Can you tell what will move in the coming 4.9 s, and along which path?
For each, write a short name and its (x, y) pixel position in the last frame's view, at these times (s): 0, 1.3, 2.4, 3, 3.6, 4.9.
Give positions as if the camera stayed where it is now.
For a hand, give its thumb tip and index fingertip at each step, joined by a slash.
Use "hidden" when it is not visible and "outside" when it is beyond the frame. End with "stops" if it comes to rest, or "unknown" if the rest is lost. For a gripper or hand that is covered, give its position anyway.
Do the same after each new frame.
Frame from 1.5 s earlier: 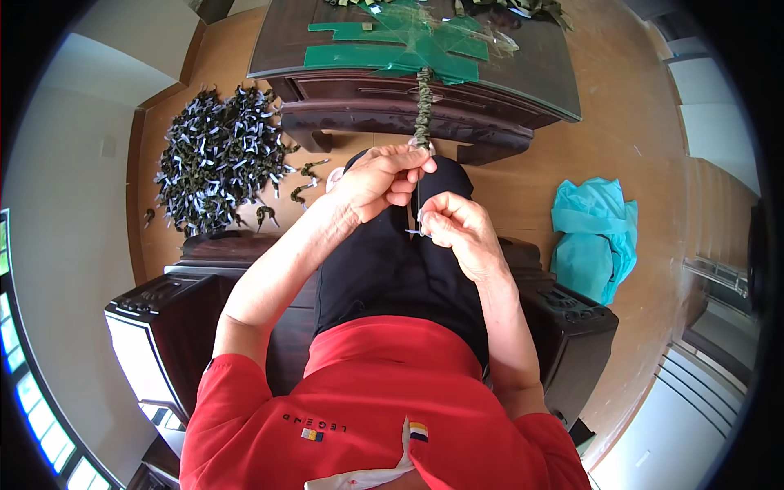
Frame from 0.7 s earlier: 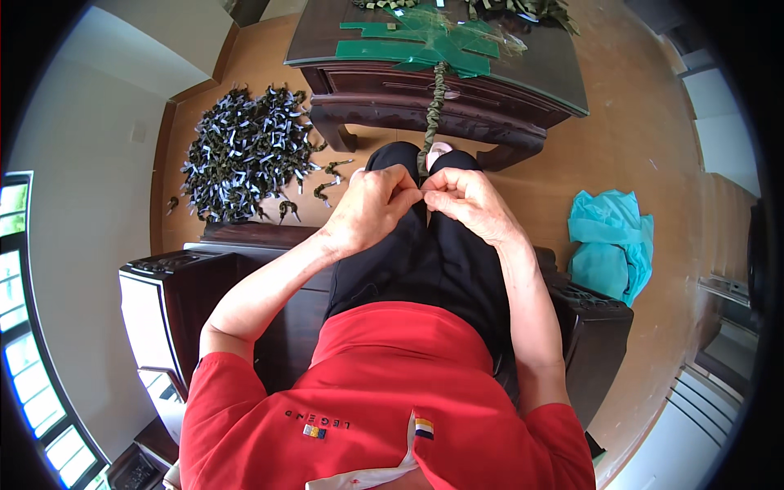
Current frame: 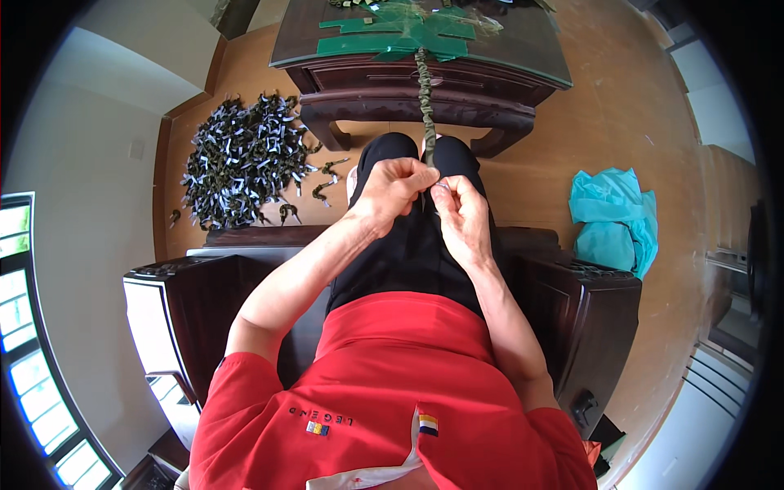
olive green fabric tube: (426, 108) (473, 222) (479, 349) (483, 334) (374, 241) (366, 222)
white elastic strip: hidden (479, 332) (481, 423) (470, 222) hidden (372, 157)
left hand: (429, 177)/(427, 187) (491, 266)/(492, 281) (477, 283)/(485, 305) (476, 220)/(499, 240) (389, 192)/(394, 210) (361, 156)/(371, 167)
right hand: (433, 195)/(435, 196) (478, 361)/(471, 365) (478, 431)/(485, 434) (484, 419)/(489, 421) (398, 197)/(413, 202) (368, 125)/(349, 136)

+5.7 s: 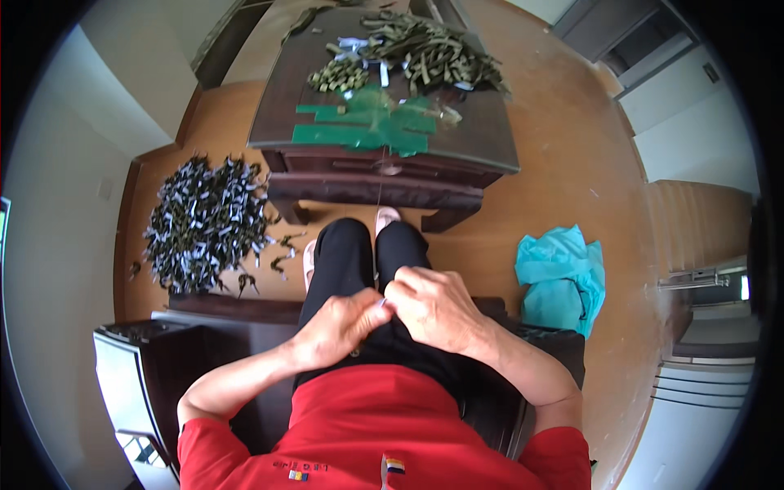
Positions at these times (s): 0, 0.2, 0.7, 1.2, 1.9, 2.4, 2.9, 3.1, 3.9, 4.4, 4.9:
white elastic strip: (386, 304) (396, 271) hidden hidden hidden hidden hidden hidden hidden hidden hidden
olive green fabric tube: hidden hidden (480, 59) (445, 105) (463, 163) (436, 179) (411, 175) (405, 161) (408, 135) (421, 133) (426, 157)
small olive fabric loop: (342, 109) (342, 109) (342, 109) (342, 109) (342, 109) (342, 109) (342, 109) (342, 109) (368, 150) (390, 187) (397, 212)
left hand: (388, 314)/(377, 323) (375, 285)/(365, 280) (242, 146)/(239, 142) (429, 112)/(435, 117) (431, 234)/(428, 235) (408, 234)/(411, 227) (384, 227)/(391, 223) (377, 205)/(378, 200) (340, 94)/(338, 86) (380, 160)/(382, 155) (388, 199)/(388, 191)
right hand: (401, 301)/(399, 296) (410, 272)/(413, 272) (475, 62)/(474, 66) (446, 142)/(446, 138) (448, 191)/(436, 205) (429, 227)/(421, 230) (406, 226)/(406, 227) (393, 212)/(390, 206) (403, 141)/(404, 138) (401, 162)/(403, 156) (405, 195)/(404, 190)

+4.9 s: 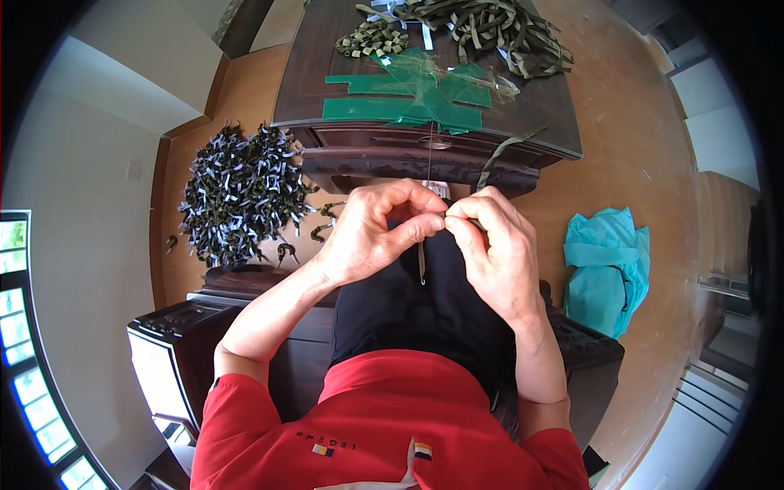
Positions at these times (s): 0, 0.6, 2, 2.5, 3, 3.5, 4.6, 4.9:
olive green fabric tube: (486, 174) (492, 218) (480, 247) (472, 245) (444, 324) (418, 317) (420, 315) (419, 306)
small olive fabric loop: (445, 217) (452, 246) (444, 262) (452, 250) (428, 372) hidden hidden hidden
left hand: (435, 226)/(436, 214) (440, 271)/(440, 260) (436, 294)/(439, 282) (425, 286)/(426, 276) (407, 343)/(407, 336) (407, 350)/(405, 344) (407, 310)/(406, 311) (408, 293)/(407, 296)
right hand: (456, 222)/(456, 218) (469, 276)/(471, 265) (443, 299)/(452, 287) (447, 294)/(455, 284) (417, 378)/(421, 376) (404, 353)/(409, 353) (411, 269)/(406, 272) (410, 263)/(405, 266)

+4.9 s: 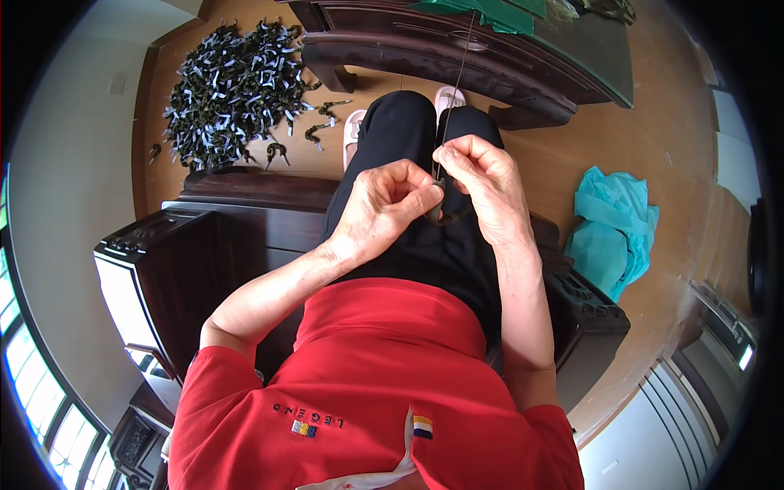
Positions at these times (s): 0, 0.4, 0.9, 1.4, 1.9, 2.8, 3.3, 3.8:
olive green fabric tube: (448, 218) (465, 138) (474, 111) (481, 114) (501, 83) (492, 25) (484, 16) (474, 8)
left hand: (435, 196)/(433, 201) (476, 43)/(474, 53) (467, 137)/(462, 170) (477, 103)/(470, 133) (504, 152)/(486, 192) (485, 85)/(479, 124) (490, 73)/(493, 98) (473, 70)/(476, 95)
right hand: (445, 154)/(435, 159) (480, 101)/(459, 116) (481, 5)/(469, 20) (490, 51)/(473, 70) (504, 84)/(488, 104) (496, 89)/(498, 105) outside outside

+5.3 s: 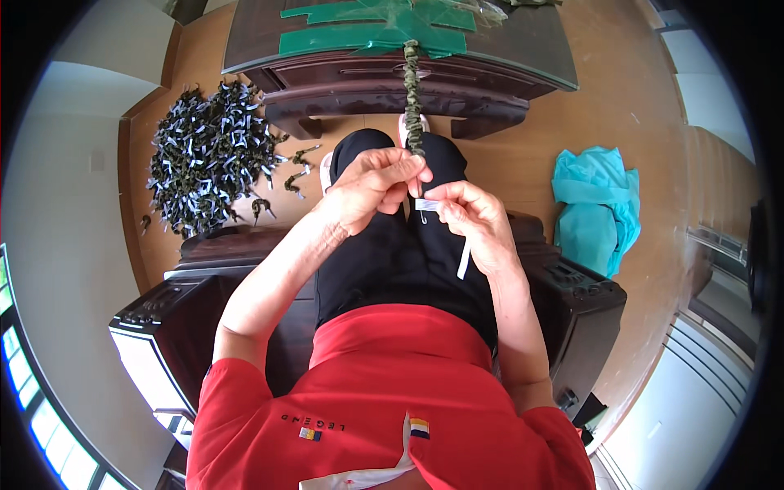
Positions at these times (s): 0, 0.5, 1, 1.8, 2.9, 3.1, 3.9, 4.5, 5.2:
olive green fabric tube: (413, 100) (426, 108) (431, 113) (451, 180) (455, 163) (462, 169) (466, 220) (473, 339) (479, 394)
white elastic strip: (456, 227) (449, 238) (448, 250) (447, 276) (455, 228) (458, 227) (459, 265) (470, 354) (471, 400)
left hand: (416, 161)/(426, 177) (426, 164)/(435, 182) (429, 177)/(432, 197) (436, 274)/(439, 272) (457, 228)/(448, 245) (464, 245)/(454, 261) (474, 280)/(469, 288) (484, 328)/(484, 339) (482, 382)/(481, 396)
right hand: (441, 208)/(432, 203) (436, 214)/(430, 217) (438, 221)/(435, 225) (450, 274)/(442, 272) (456, 262)/(466, 261) (462, 264)/(473, 264) (472, 362)/(462, 365) (475, 424)/(466, 427) (477, 446)/(473, 447)

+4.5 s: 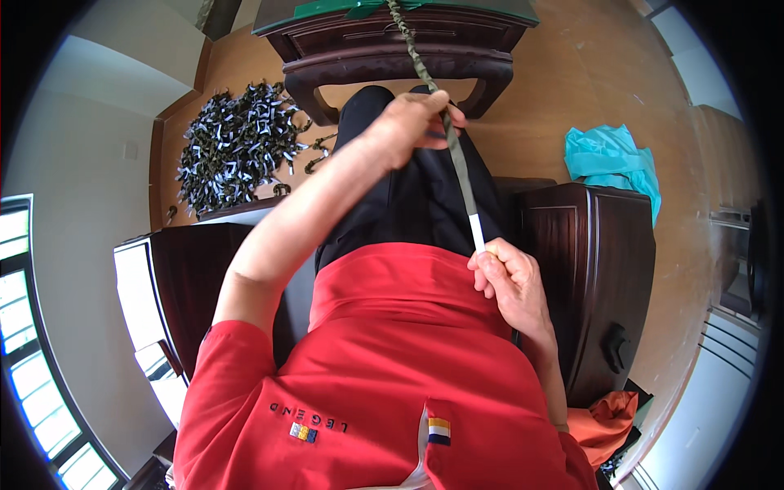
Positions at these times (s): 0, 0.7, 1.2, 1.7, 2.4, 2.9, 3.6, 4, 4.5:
olive green fabric tube: (443, 116) (476, 199) (487, 215) (442, 204) (348, 111) (337, 91) (337, 106) hidden hidden
white elastic strip: (477, 233) (492, 308) (501, 309) (411, 119) (359, 82) (345, 64) (354, 74) (341, 14) hidden
left hand: (444, 88)/(458, 123) (474, 181)/(485, 224) (455, 130)/(474, 161) (411, 127)/(431, 139) (352, 81)/(363, 88) (337, 60)/(343, 62) (350, 68)/(358, 80) (326, 26)/(320, 23) (234, 6)/outside
right hand: (483, 257)/(472, 270) (498, 318)/(493, 326) (506, 313)/(502, 321) (478, 244)/(481, 248) (360, 78)/(367, 81) (352, 44)/(349, 48) (363, 64)/(358, 58) (347, 11)/(353, 14) outside

